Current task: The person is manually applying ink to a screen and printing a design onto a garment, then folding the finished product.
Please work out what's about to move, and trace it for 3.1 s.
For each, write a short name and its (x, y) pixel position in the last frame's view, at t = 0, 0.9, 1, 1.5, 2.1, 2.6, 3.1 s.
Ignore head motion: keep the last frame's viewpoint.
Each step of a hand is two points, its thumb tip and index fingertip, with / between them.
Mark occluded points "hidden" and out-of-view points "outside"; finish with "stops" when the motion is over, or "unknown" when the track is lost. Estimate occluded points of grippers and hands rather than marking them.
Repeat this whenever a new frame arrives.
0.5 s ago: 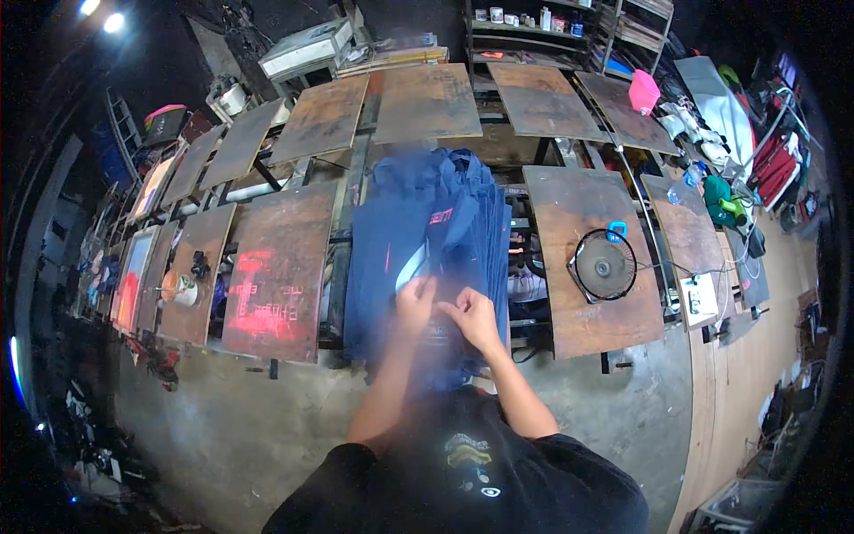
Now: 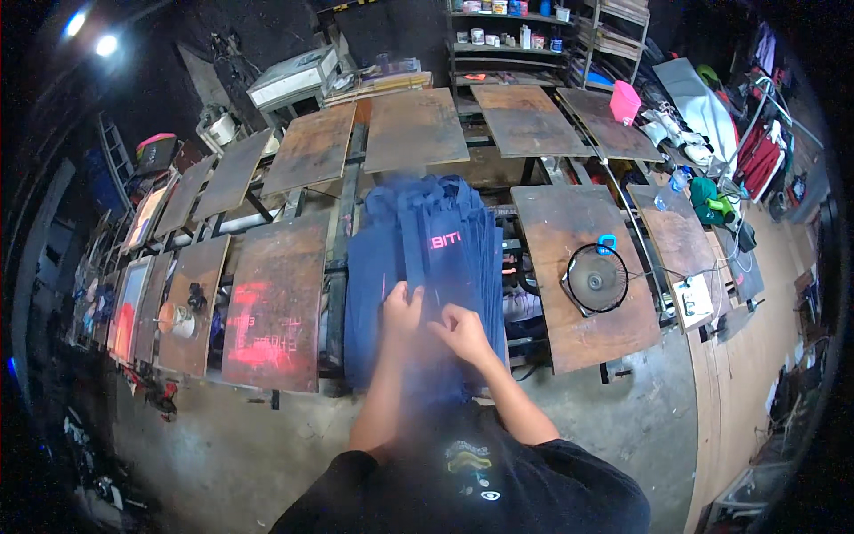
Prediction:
navy blue printed tote bag: (438, 287) (468, 312) (460, 299) (449, 294) (450, 286) (456, 290) (448, 291)
left hand: (421, 288)/(415, 288) (467, 325)/(474, 297) (460, 299)/(448, 281) (456, 334)/(437, 344) (440, 299)/(429, 315) (429, 312)/(434, 312) (417, 308)/(426, 310)
right hand: (432, 325)/(451, 326) (450, 312)/(462, 316) (452, 310)/(462, 318) (456, 308)/(468, 316) (462, 305)/(466, 310) (441, 314)/(445, 309) (438, 315)/(439, 308)

